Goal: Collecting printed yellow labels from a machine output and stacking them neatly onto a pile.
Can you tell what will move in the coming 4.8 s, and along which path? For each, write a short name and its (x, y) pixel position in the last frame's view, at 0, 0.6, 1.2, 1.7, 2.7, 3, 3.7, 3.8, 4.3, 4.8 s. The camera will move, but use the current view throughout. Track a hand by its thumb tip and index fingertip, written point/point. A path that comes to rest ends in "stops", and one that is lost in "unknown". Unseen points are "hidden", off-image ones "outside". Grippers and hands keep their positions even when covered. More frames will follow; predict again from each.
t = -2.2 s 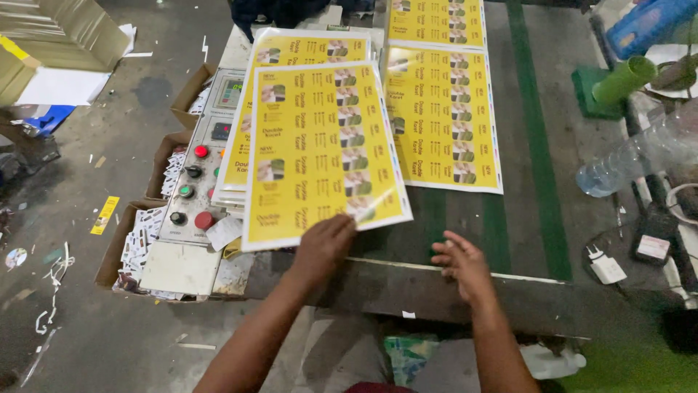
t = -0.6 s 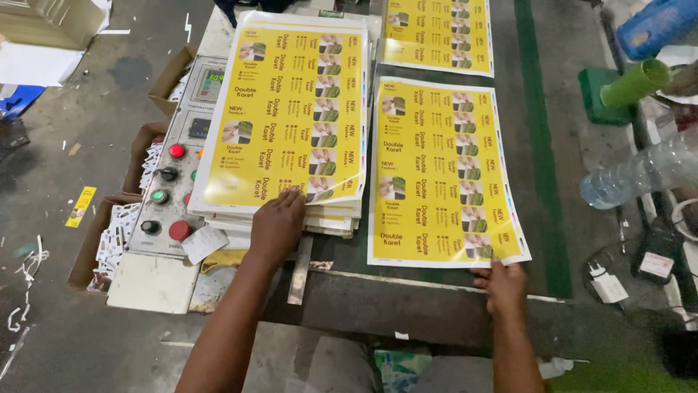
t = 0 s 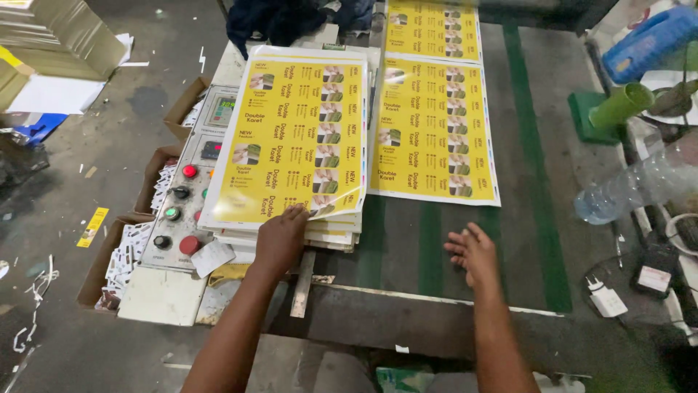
yellow label sheet: (294, 142) (384, 320) (449, 250) (448, 160) (418, 52) stops
yellow label sheet: hidden (274, 188) (274, 188) (274, 188) (294, 118) (289, 142) (387, 185) (430, 182) (431, 105) (434, 60)
yellow label sheet: hidden hidden hidden hidden hidden hidden (281, 130) (281, 130) (294, 127) (330, 165)
left hand: (301, 225)/(306, 213) outside outside (332, 225)/(341, 203) (309, 238)/(309, 221) (305, 244)/(291, 204) (373, 268)/(371, 240) (340, 242)/(344, 219) (304, 228)/(313, 209) (365, 259)/(368, 237)
right hand: (467, 233)/(473, 226) (479, 340)/(456, 322) (507, 315)/(506, 311) (495, 233)/(498, 227) (448, 194)/(454, 189) (404, 265)/(400, 254) (445, 259)/(447, 253) (471, 264)/(473, 259) (464, 175)/(468, 172) (404, 254)/(400, 241)

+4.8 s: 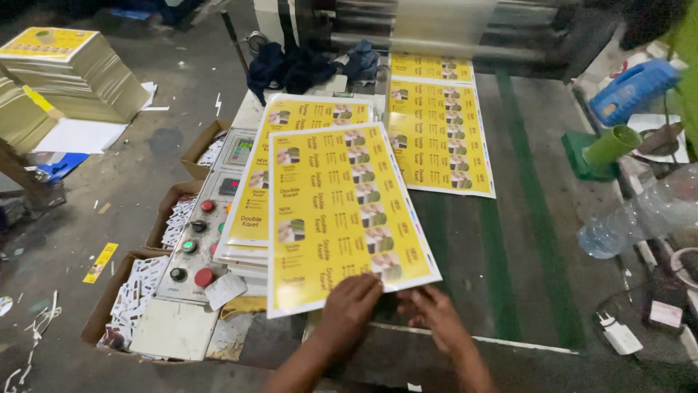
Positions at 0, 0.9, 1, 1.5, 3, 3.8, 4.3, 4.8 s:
yellow label sheet: (344, 216) (440, 234) (440, 220) (440, 174) (466, 109) (466, 109) hidden hidden
yellow label sheet: (267, 153) (267, 153) (306, 179) (316, 190) (451, 218) (479, 199) stops
yellow label sheet: hidden hidden hidden hidden (314, 178) (370, 262) (464, 321) (446, 238)
yellow label sheet: hidden hidden hidden hidden hidden (310, 163) (310, 163) (312, 196)
left hand: (378, 304)/(380, 282) (320, 268)/(314, 245) (320, 272)/(317, 246) (311, 275)/(310, 253) (331, 274)/(327, 242) (407, 349)/(411, 341) (341, 269)/(328, 240) (325, 262)/(318, 248)
right hand: (414, 297)/(410, 283) (484, 310)/(485, 305) (478, 289)/(479, 286) (465, 229)/(466, 229) (470, 275)/(471, 273) (418, 356)/(413, 340) outside (480, 310)/(480, 306)

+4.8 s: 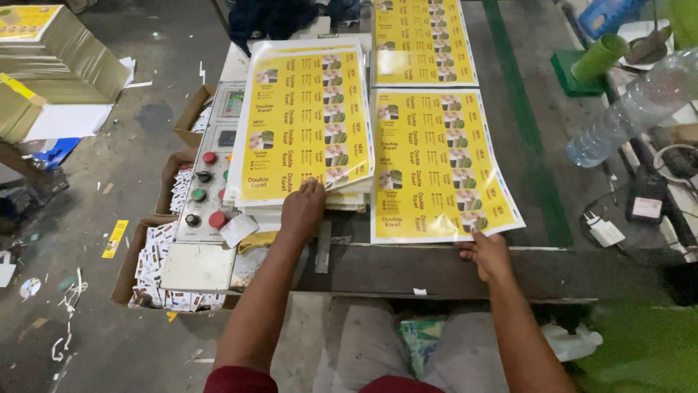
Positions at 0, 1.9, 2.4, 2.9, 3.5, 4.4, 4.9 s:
yellow label sheet: (438, 164) (396, 102) hidden hidden hidden hidden hidden
yellow label sheet: (305, 123) (496, 233) (450, 160) (453, 54) stops
yellow label sheet: hidden (309, 133) (309, 133) (309, 133) (316, 141) (450, 170) (437, 115)
right hand: (475, 230)/(475, 228) (504, 306)/(499, 299) (473, 208)/(473, 204) (462, 242)/(463, 231) (453, 299)/(446, 284) (469, 236)/(472, 233) (457, 175)/(459, 176)

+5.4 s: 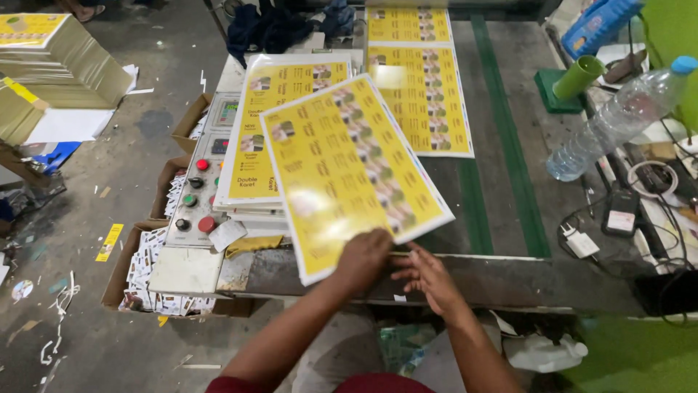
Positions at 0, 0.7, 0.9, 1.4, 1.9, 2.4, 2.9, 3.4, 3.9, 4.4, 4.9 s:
yellow label sheet: (351, 175) (462, 220) (452, 208) (444, 168) (443, 124) (409, 76) (404, 7) (404, 7) (404, 7) (404, 7) hidden
yellow label sheet: (273, 104) (303, 137) (305, 138) (303, 139) (300, 129) (304, 120) (325, 116) (426, 150) (417, 110) (406, 70) (406, 70)
yellow label sheet: hidden hidden hidden hidden hidden hidden hidden (303, 127) (302, 130) (317, 159) (394, 196)
left hand: (387, 250)/(388, 243) (335, 211)/(317, 192) (332, 209)/(317, 197) (320, 210)/(322, 200) (317, 215)/(320, 198) (316, 217)/(314, 198) (341, 207)/(342, 192) (352, 216)/(349, 209) (333, 219)/(319, 194) (334, 231)/(333, 217) (389, 262)/(385, 228)
right hand: (413, 254)/(407, 243) (504, 302)/(501, 297) (485, 288)/(483, 282) (479, 242)/(480, 237) (472, 200)/(472, 198) (438, 138)/(434, 137) (406, 207)/(399, 202) (464, 229)/(466, 222) (449, 169)/(451, 172) (416, 252)/(409, 243) (459, 264)/(458, 253)

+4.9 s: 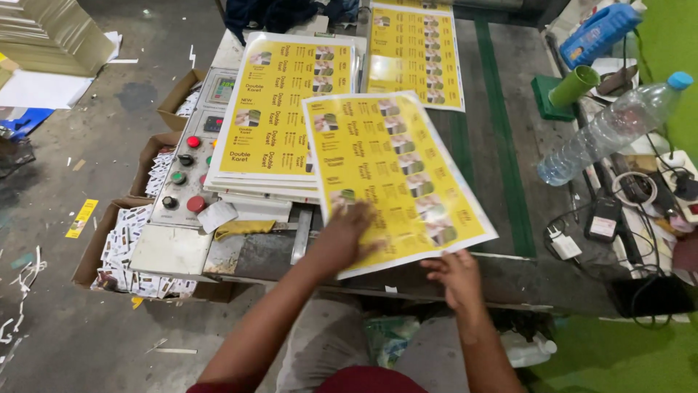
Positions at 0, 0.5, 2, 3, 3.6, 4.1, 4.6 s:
yellow label sheet: (393, 180) (449, 177) outside outside outside hidden hidden
yellow label sheet: (284, 107) (284, 107) (308, 83) (418, 105) (423, 44) stops
yellow label sheet: hidden hidden hidden (302, 46) (314, 70) (353, 140) (420, 177)
left hand: (378, 249)/(375, 214) (333, 202)/(317, 180) (314, 196)/(312, 181) (326, 200)/(304, 171) (314, 205)/(312, 180) (358, 245)/(358, 232) (352, 211)/(347, 188)
right hand: (444, 255)/(444, 245) (478, 260)/(480, 254) (440, 116)/(439, 115) (445, 180)/(449, 177) (430, 193)/(430, 185) (394, 251)/(385, 247) (465, 244)/(464, 239)

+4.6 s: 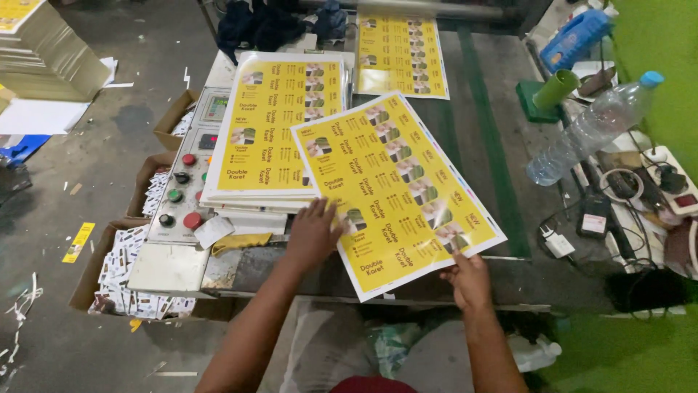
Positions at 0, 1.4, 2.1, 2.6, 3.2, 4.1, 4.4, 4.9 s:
yellow label sheet: (395, 194) (404, 82) outside outside outside hidden hidden hidden
yellow label sheet: (278, 126) (296, 108) (292, 99) (373, 122) (401, 87) (397, 38) stops
yellow label sheet: hidden hidden hidden (268, 122) (283, 109) (366, 147) (414, 172) (406, 125)
yellow label sheet: hidden hidden hidden hidden hidden (281, 102) (281, 102) (298, 103)
left hand: (341, 227)/(335, 205) (309, 212)/(302, 190) (306, 216)/(298, 200) (401, 228)/(394, 206) (296, 208)/(292, 186) (386, 241)/(389, 218) (346, 208)/(335, 189) (317, 214)/(311, 192)
right hand: (455, 252)/(454, 246) (441, 160)/(442, 159) (395, 149)/(396, 144) (420, 216)/(417, 212) (430, 142)/(430, 141) (405, 229)/(398, 229) (455, 238)/(457, 232) (431, 182)/(434, 181)

